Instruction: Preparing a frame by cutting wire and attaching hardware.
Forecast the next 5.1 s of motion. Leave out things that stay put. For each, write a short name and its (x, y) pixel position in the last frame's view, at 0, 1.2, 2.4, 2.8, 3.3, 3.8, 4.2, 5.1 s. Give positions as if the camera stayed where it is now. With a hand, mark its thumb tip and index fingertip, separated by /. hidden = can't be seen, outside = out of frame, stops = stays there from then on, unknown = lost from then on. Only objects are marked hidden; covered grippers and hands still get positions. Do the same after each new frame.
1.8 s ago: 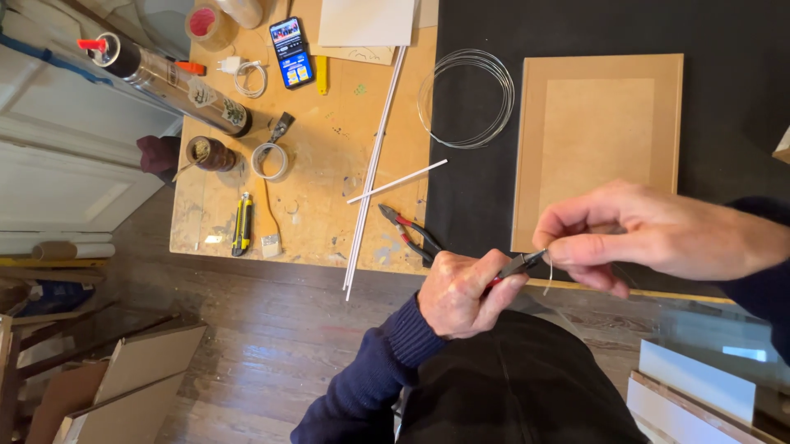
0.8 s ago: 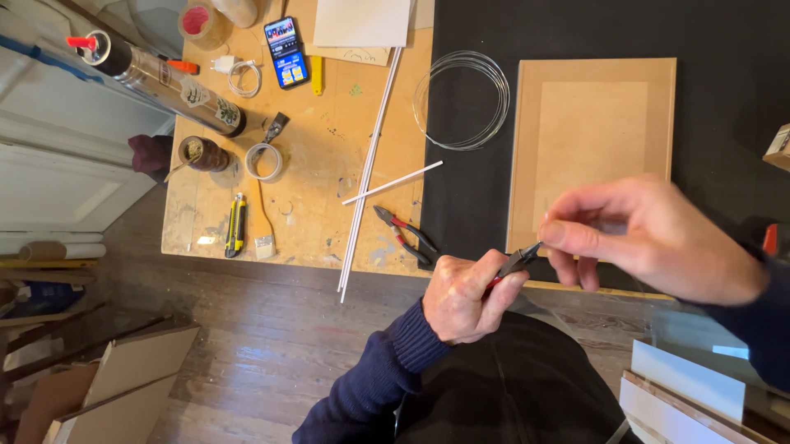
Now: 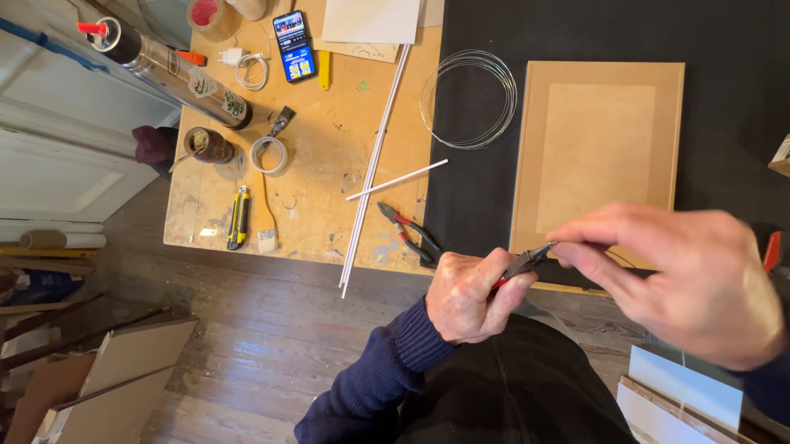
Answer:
small red-handled cutting pliers: (521, 265) (518, 263) (524, 265) (526, 266) (520, 264) (527, 269) (507, 252) (517, 293)
length of thin silver wire: (611, 253) (594, 248) (594, 250) (561, 248) (557, 239) (560, 266) (639, 324) (611, 284)
left hand: (528, 276)/(510, 280) (526, 277)/(514, 279) (528, 279)/(516, 281) (532, 278)/(518, 279) (528, 278)/(516, 280) (528, 279)/(514, 282) (517, 268)/(513, 272) (485, 283)/(493, 272)
right hand: (563, 257)/(564, 230) (576, 265)/(582, 204) (571, 259)/(577, 227) (584, 247)/(574, 239) (579, 257)/(578, 226) (575, 266)/(565, 259) (541, 245)/(515, 217) (522, 309)/(511, 316)

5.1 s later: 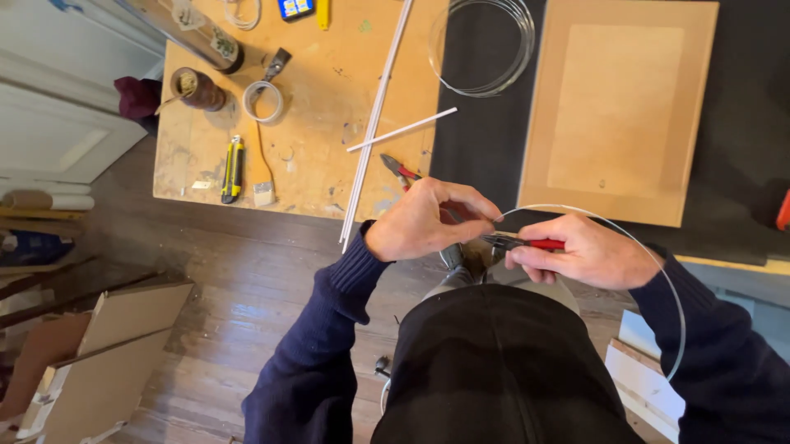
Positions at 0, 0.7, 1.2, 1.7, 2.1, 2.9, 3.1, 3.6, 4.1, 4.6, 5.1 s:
small red-handled cutting pliers: (518, 242) (597, 259) (595, 269) (590, 278) (595, 286) (612, 311) (596, 302) (583, 309) (539, 342) (430, 371) (388, 254)
length of thin silver wire: (617, 227) (599, 112) (539, 156) (554, 125) (590, 133) (588, 189) (552, 167) (548, 164) (501, 238) (427, 307) (357, 341)
left hand: (487, 229)/(495, 219) (539, 237)/(538, 226) (540, 246)/(538, 232) (542, 252)/(538, 235) (553, 274)/(550, 243) (555, 289)/(548, 257) (550, 285)/(543, 255) (515, 267)/(526, 260) (483, 339)/(484, 325) (406, 399)/(403, 393) (333, 417)/(328, 415)
right hand: (523, 257)/(512, 266) (572, 266)/(571, 242) (570, 270)/(568, 245) (565, 279)/(568, 258) (569, 290)/(579, 276) (565, 306)/(574, 296) (556, 293)/(566, 288) (556, 304)/(551, 281) (503, 334)/(502, 326) (435, 376)/(439, 374) (402, 259)/(416, 256)

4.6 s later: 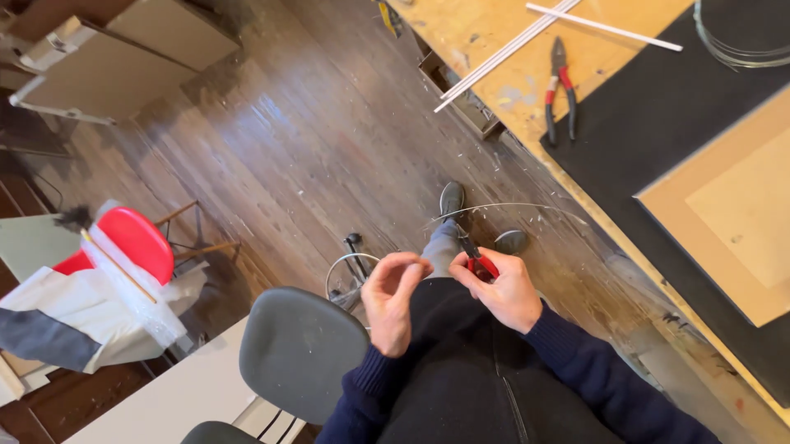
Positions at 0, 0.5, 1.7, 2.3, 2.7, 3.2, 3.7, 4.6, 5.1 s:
small red-handled cutting pliers: (476, 258) (478, 145) (601, 41) stops
large red-and-black pliers: (560, 86) (560, 86) (567, 79) (675, 90) (722, 107) (640, 175) (666, 150) (697, 119) (696, 123)
length of thin silver wire: (500, 205) (400, 189) (454, 177) (714, 107) (776, 159) (789, 169) outside outside outside
left hand: (417, 270)/(418, 262) (331, 238)/(328, 233) (400, 109)/(408, 100) (536, 104)/(548, 78) (561, 97)/(566, 74) (593, 73)/(602, 46) (654, 100)/(674, 68) (664, 121)/(696, 86) (663, 124)/(693, 91)
right hand: (454, 272)/(457, 274) (472, 161)/(486, 168) (549, 85)/(548, 89) (581, 93)/(626, 72) (627, 90)/(681, 72) (626, 167)/(613, 150) (644, 123)/(647, 102) (697, 52)/(743, 45) (697, 54)/(748, 44)

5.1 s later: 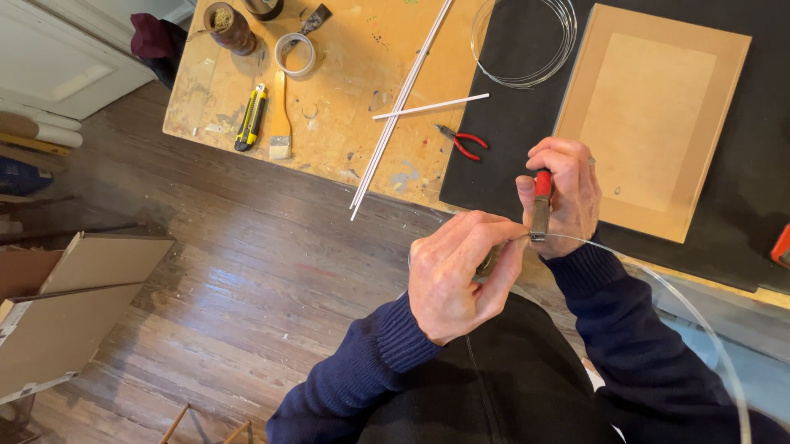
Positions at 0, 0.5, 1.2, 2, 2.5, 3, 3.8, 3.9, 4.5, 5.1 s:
large red-and-black pliers: (542, 200) (542, 204) (539, 214) (543, 222) (558, 219) (515, 223) (475, 135) stops
length of thin silver wire: (679, 296) (671, 309) (694, 306) (684, 305) (710, 291) (715, 248) (465, 192) (470, 180) (553, 146) (594, 180)
left hand: (517, 241)/(518, 230) (519, 245)/(521, 234) (523, 248)/(523, 238) (535, 250)/(533, 248) (563, 240)/(568, 243) (528, 214)/(525, 210) (357, 191)/(356, 188) (365, 178)/(362, 173) (546, 137)/(546, 135) (539, 178)/(537, 179)
right hand: (515, 170)/(537, 159) (507, 165)/(528, 161) (489, 178)/(517, 176) (495, 186)/(519, 185) (513, 186)/(538, 184) (500, 219)/(503, 200) (482, 152)/(483, 128) (477, 144)/(479, 123) (626, 145)/(602, 153) (606, 207)/(602, 201)

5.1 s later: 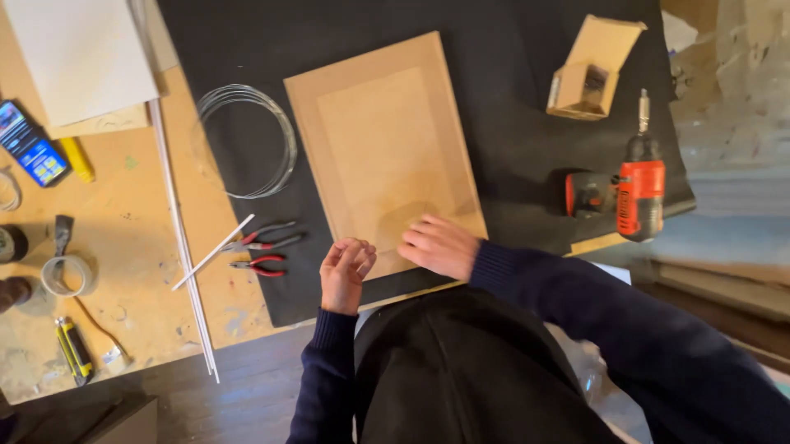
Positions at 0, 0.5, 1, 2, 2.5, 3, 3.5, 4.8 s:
length of thin silver wire: (400, 218) (452, 209) (452, 209) (452, 209) (452, 209) (452, 209) (452, 209) (448, 263)
small open cardboard box: (583, 90) (583, 90) (615, 91) (593, 99) (595, 89) (609, 87) stops
small metal ring hanger: (423, 234) (423, 234) (423, 234) (423, 234) (423, 234) (423, 234) (423, 234) (404, 259)
small screw: hidden hidden hidden hidden (630, 64) (527, 125) (430, 182) (416, 171)
left hand: (354, 242)/(354, 241) (549, 136)/(527, 117) (586, 90)/(576, 62) (583, 93)/(572, 69) (581, 89)/(572, 61) (450, 222)/(445, 221) (413, 264)/(416, 281) (419, 261)/(419, 248)
right hand: (416, 254)/(411, 248) (754, 65)/(758, 66) (660, 82)/(677, 65) (612, 90)/(627, 94) (629, 80)/(632, 85) (676, 167)/(674, 156) (434, 183)/(437, 178) (414, 260)/(414, 252)

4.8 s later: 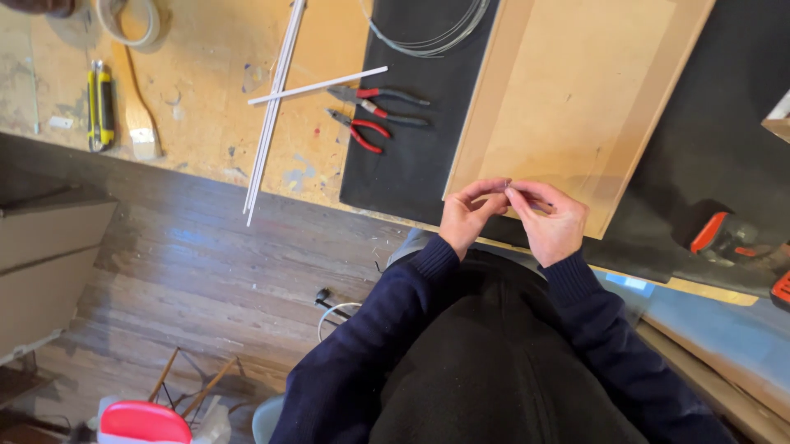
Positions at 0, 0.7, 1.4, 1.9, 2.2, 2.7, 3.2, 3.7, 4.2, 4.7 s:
length of thin silver wire: (525, 212) (533, 228) (543, 218) (556, 227) (617, 243) (632, 251) (559, 239) (553, 221) (631, 204) (552, 221)
small metal ring hanger: (509, 185) (527, 177) (535, 182) (549, 182) (550, 183) (551, 181) (549, 183) (550, 187) (549, 185) (543, 183)
left hand: (501, 196)/(506, 182) (519, 187)/(522, 175) (528, 189)/(534, 178) (539, 196)/(548, 185) (541, 198)/(547, 190) (543, 201)/(547, 190) (543, 201)/(546, 190) (545, 203)/(548, 190) (544, 201)/(546, 187) (542, 199)/(538, 171)
right hand: (513, 191)/(516, 183) (539, 177)/(546, 169) (548, 182)/(551, 169) (565, 181)/(561, 162) (559, 191)/(562, 165) (571, 189)/(573, 168) (566, 183)/(562, 178) (569, 176)/(567, 184) (564, 184)/(568, 182) (560, 195)/(564, 187)

